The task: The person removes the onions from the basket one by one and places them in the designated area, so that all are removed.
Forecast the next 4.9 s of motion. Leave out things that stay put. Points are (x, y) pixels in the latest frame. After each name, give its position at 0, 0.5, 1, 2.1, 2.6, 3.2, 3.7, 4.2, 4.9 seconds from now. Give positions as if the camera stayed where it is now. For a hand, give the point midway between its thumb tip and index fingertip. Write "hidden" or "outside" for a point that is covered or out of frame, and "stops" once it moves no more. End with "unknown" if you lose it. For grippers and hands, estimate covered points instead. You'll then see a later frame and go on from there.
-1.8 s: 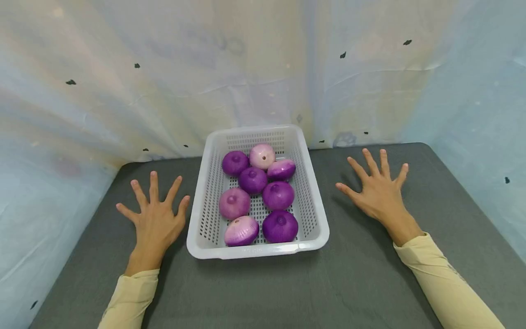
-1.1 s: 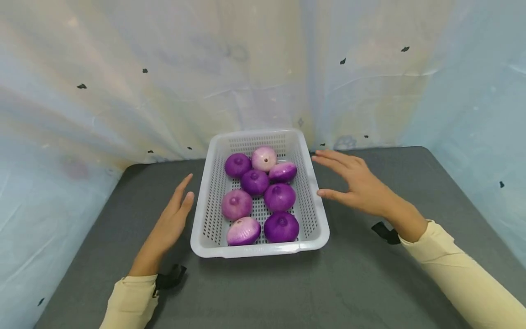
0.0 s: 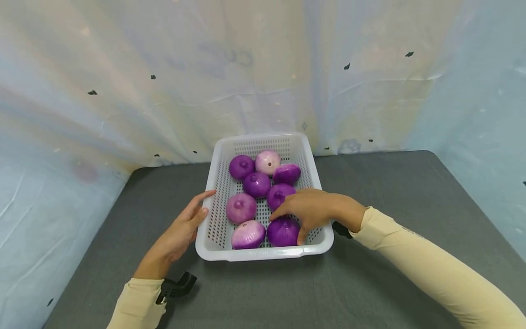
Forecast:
dark purple onion: (283, 232) (284, 224) (311, 203) (342, 172) (342, 178) (344, 183) (343, 184) stops
right hand: (281, 235) (280, 226) (306, 203) (338, 171) (338, 177) (339, 182) (339, 182) (335, 175) (284, 199)

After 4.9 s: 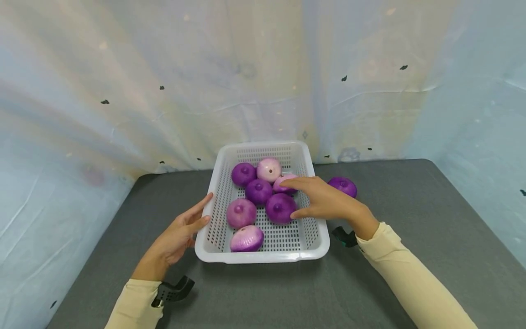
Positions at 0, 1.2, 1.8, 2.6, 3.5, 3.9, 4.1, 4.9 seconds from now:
purple onion: (281, 208) (279, 211) (287, 204) (317, 192) (334, 189) (343, 190) (351, 193) (367, 190)
right hand: (282, 203) (276, 214) (282, 205) (314, 192) (330, 191) (340, 190) (348, 193) (364, 191)

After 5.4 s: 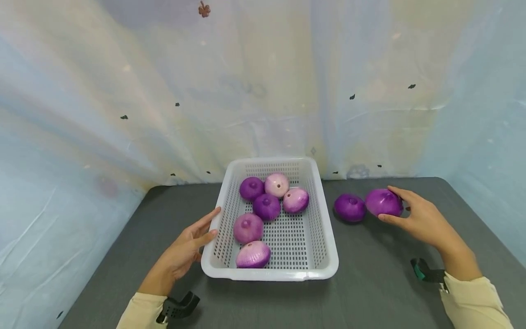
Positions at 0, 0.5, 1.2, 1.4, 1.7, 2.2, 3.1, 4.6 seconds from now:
right hand: (381, 204) (383, 206) (382, 208) (382, 208) (384, 208) (363, 197) (292, 198) (285, 205)

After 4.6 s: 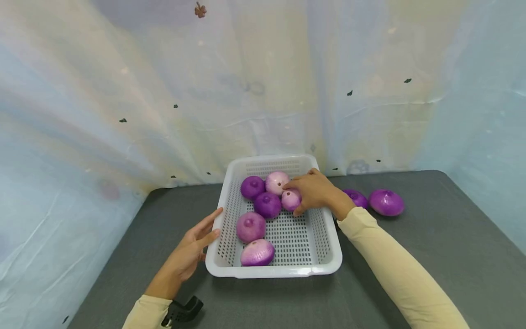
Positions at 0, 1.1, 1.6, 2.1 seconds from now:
purple and white onion: (292, 199) (291, 194) (288, 193) (287, 188)
right hand: (286, 203) (283, 198) (281, 198) (280, 189)

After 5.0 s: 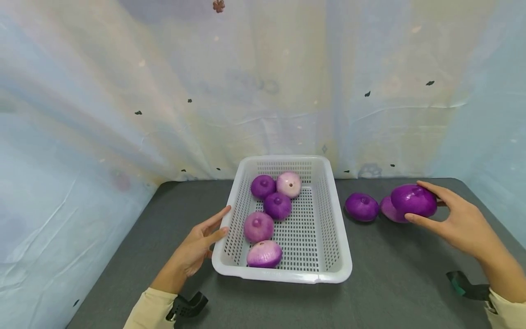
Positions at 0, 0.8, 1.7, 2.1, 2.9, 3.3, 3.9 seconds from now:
purple and white onion: (413, 201) (436, 207) (432, 209) stops
right hand: (410, 200) (438, 205) (432, 209) (429, 210) (424, 201) (360, 182) (297, 189)

